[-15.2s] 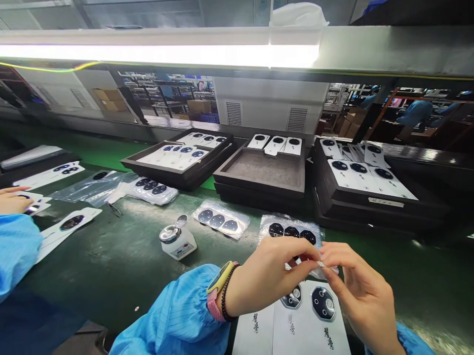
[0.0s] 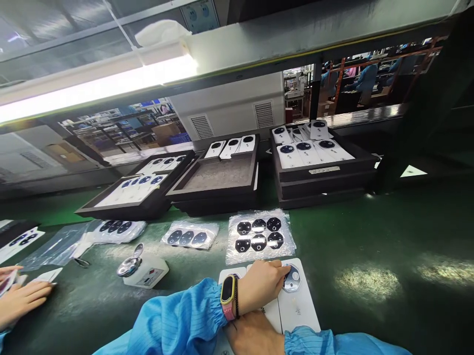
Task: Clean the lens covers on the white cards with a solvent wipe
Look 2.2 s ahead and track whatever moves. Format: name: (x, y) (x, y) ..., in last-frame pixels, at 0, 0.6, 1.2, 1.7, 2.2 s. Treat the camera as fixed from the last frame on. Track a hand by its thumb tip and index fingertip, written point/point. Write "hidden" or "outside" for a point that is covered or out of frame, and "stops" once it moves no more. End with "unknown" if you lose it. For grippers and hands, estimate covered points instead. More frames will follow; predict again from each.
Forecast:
left hand: (280, 274)/(286, 275) (276, 274)/(284, 278) (282, 265)/(284, 266) (284, 264)/(283, 265) (283, 269)/(287, 271)
right hand: (221, 342)/(215, 326) (227, 343)/(218, 323) (220, 331)/(222, 323) (220, 329)/(219, 321) (218, 340)/(217, 320)

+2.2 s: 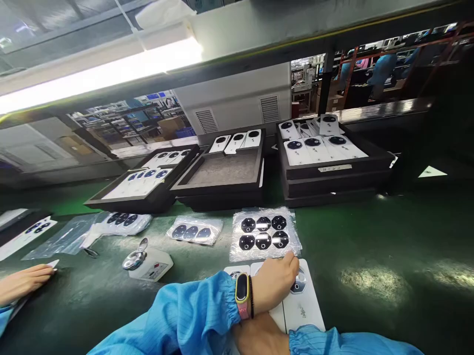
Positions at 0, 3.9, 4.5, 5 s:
white wipe cloth: hidden (209, 337) (209, 336) (230, 325)
right hand: (221, 336)/(220, 316) (212, 348)/(216, 350) (213, 345)/(215, 350) (216, 314)/(229, 303)

